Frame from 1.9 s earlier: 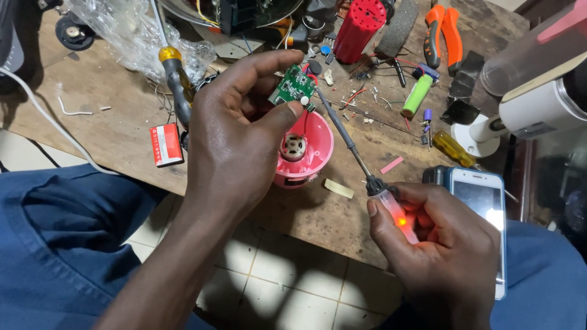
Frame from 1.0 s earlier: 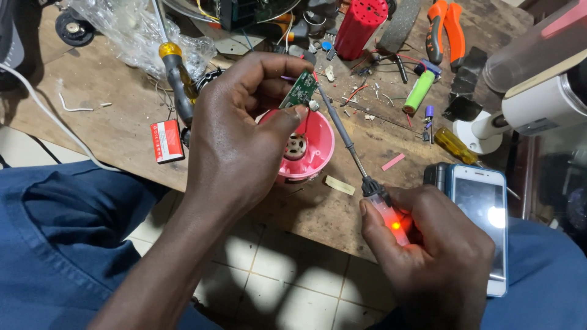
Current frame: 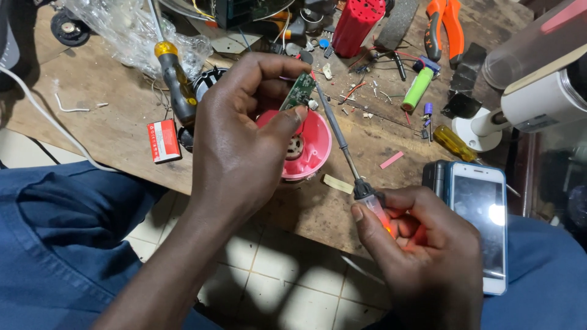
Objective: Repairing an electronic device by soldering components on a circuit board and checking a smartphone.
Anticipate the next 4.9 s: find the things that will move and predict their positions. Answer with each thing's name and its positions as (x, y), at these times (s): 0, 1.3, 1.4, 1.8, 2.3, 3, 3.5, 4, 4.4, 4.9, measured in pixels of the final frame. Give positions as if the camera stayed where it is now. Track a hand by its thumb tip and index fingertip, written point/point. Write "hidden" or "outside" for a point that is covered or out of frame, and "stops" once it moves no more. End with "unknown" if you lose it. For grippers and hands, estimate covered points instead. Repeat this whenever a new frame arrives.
small green circuit board: (299, 93) (296, 86) (298, 88) (300, 91) (301, 94) (301, 93) (302, 92) (298, 90) (296, 84) (293, 82)
left hand: (301, 110)/(309, 70) (300, 106)/(302, 63) (300, 107)/(304, 66) (301, 111)/(308, 74) (305, 113)/(308, 75) (305, 112)/(305, 75) (308, 112)/(305, 74) (303, 109)/(303, 69) (298, 100)/(301, 54) (294, 97)/(303, 55)
right hand: (358, 213)/(374, 212) (368, 206)/(384, 201) (367, 208)/(380, 203) (368, 209)/(381, 210) (365, 212)/(379, 214) (358, 211)/(376, 216) (356, 210)/(375, 217) (355, 212)/(370, 211) (367, 207)/(383, 212) (370, 210)/(387, 213)

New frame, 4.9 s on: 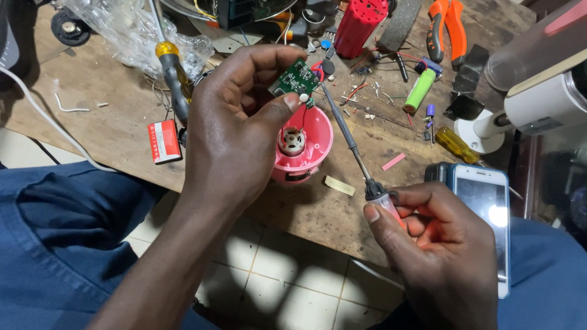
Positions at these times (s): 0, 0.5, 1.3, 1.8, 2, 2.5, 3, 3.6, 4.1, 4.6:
soldering iron with glowing translucent handle: (370, 180) (367, 178) (368, 178) (358, 179) (359, 179) (352, 180) (351, 178) (351, 180) (349, 179) (363, 175)
small green circuit board: (295, 81) (296, 87) (297, 85) (301, 90) (301, 90) (301, 90) (299, 89) (300, 92) (296, 83) (298, 75)
left hand: (296, 96)/(306, 54) (302, 104)/(307, 67) (297, 102)/(304, 60) (303, 108)/(308, 69) (303, 106)/(309, 67) (305, 106)/(306, 67) (305, 104)/(306, 66) (304, 108)/(307, 72) (303, 98)/(301, 59) (299, 90)/(297, 41)
right hand: (371, 210)/(388, 213) (367, 207)/(390, 208) (369, 208)/(392, 205) (356, 209)/(370, 208) (356, 208)/(373, 209) (348, 208)/(364, 211) (352, 206)/(370, 211) (349, 208)/(366, 215) (348, 210)/(365, 213) (367, 200)/(365, 216)

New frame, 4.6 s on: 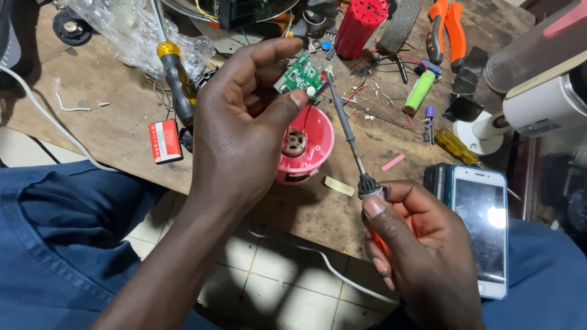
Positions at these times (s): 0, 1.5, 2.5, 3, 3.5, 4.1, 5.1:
soldering iron with glowing translucent handle: (364, 175) (457, 117) (417, 98) (404, 105) (393, 108) (397, 118) (373, 167)
small green circuit board: (300, 76) (333, 100) (329, 94) (317, 89) (330, 107) (318, 97) (310, 85)
pink round speaker housing: (301, 146) (304, 148) (307, 139) (304, 141) (310, 142) (309, 140) (308, 133)
purple cylindrical battery: hidden (346, 162) (350, 159) (347, 166) (341, 168) (326, 149) (326, 149)
left hand: (301, 91)/(299, 42) (327, 82)/(341, 70) (331, 103)/(326, 91) (323, 97)/(319, 91) (330, 124)/(318, 91) (302, 104)/(296, 97) (297, 94)/(290, 94)
right hand: (368, 200)/(366, 217) (373, 134)/(405, 137) (362, 122)/(366, 130) (353, 129)/(369, 141) (350, 132)/(363, 152) (351, 142)/(360, 125) (371, 189)/(401, 225)

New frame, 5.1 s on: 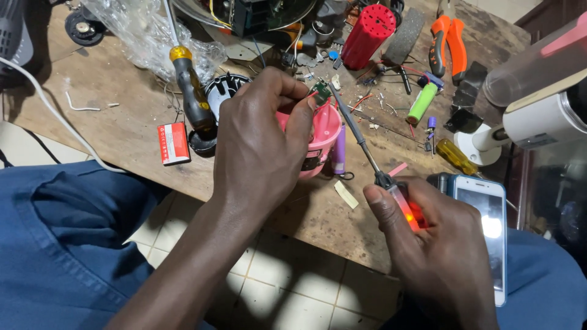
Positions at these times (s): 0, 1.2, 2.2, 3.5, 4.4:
soldering iron with glowing translucent handle: (379, 173) (378, 178) (371, 183) (368, 183) (375, 184)
small green circuit board: (321, 93) (321, 95) hidden hidden (333, 96)
pink round speaker housing: (317, 139) (326, 136) (330, 136) (331, 134) (324, 136)
left hand: (308, 101)/(301, 101) (317, 108)/(307, 108) (315, 115)/(308, 118) (318, 113)/(310, 117) (316, 104)/(313, 107)
right hand: (376, 195)/(405, 231) (372, 199)/(408, 240) (370, 203)/(388, 248) (367, 201)/(368, 242) (373, 203)/(388, 248)

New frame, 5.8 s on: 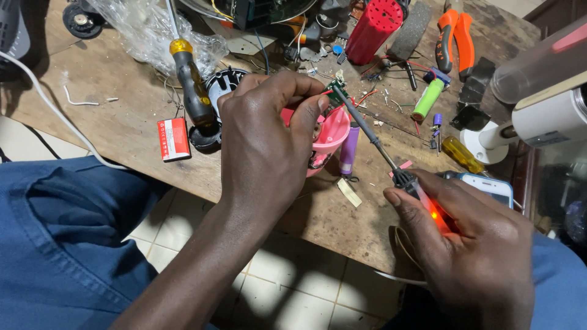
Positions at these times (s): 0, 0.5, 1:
right hand: (394, 199)/(404, 174) (393, 196)/(412, 169) (405, 194)/(418, 166)

